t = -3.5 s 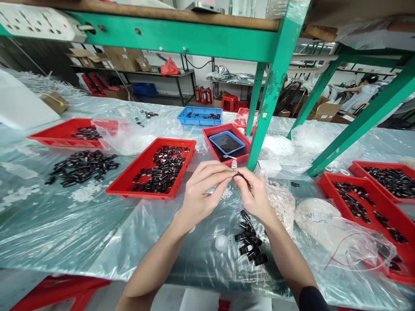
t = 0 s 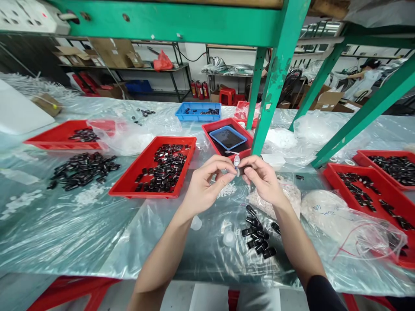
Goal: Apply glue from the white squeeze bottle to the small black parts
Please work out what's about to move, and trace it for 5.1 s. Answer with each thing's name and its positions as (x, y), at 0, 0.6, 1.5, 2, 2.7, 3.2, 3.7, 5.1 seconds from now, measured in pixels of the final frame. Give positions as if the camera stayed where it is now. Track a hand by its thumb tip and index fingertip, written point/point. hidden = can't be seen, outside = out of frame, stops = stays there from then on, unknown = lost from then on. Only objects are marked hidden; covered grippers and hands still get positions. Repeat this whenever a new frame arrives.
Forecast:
left hand: (235, 175)/(236, 174) (236, 174)/(234, 169) (238, 173)/(234, 171) (239, 173)/(234, 172) (239, 173)/(234, 172) (240, 175)/(234, 174) (237, 172)/(236, 173) (173, 160)/(161, 150)

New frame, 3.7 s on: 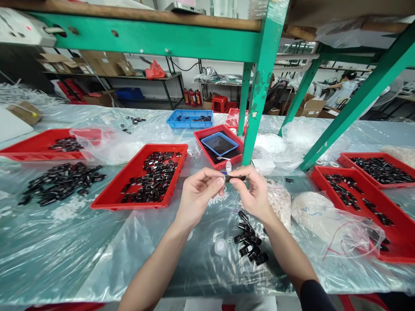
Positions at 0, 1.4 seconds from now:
left hand: (224, 179)/(224, 179) (163, 168)/(150, 158)
right hand: (229, 179)/(226, 177) (233, 167)/(233, 171)

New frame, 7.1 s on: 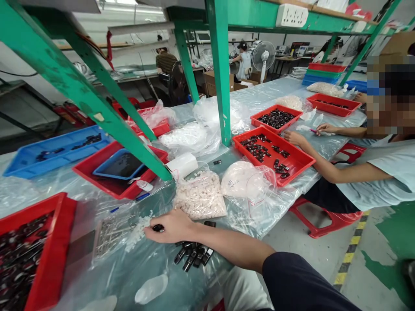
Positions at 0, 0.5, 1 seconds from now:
white squeeze bottle: (101, 305) outside outside
right hand: (144, 232)/(158, 235) (142, 236)/(155, 237) (143, 221)/(155, 229)

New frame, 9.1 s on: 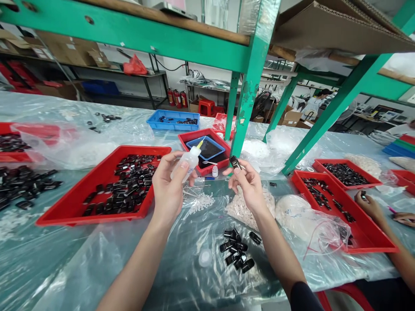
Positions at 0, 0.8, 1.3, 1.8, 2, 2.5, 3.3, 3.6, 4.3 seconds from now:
white squeeze bottle: (187, 162) (193, 164) (194, 168) (191, 164) (186, 164) (181, 167) (182, 169) (185, 172) (186, 173)
small black plastic part: (235, 162) (232, 167) (234, 166) (230, 168) (228, 170) (226, 172) (224, 173) stops
left hand: (189, 161)/(186, 156) (193, 163)/(191, 158) (187, 159)/(195, 165) (185, 160)/(188, 165) (179, 157)/(183, 167) (178, 156)/(183, 171) (184, 160)/(190, 166) (188, 164)/(192, 168) (188, 166)/(192, 168)
right hand: (233, 168)/(231, 162) (232, 171)/(230, 167) (234, 170)/(231, 165) (231, 172)/(229, 166) (228, 173)/(227, 168) (227, 175)/(225, 170) (226, 177)/(223, 171) stops

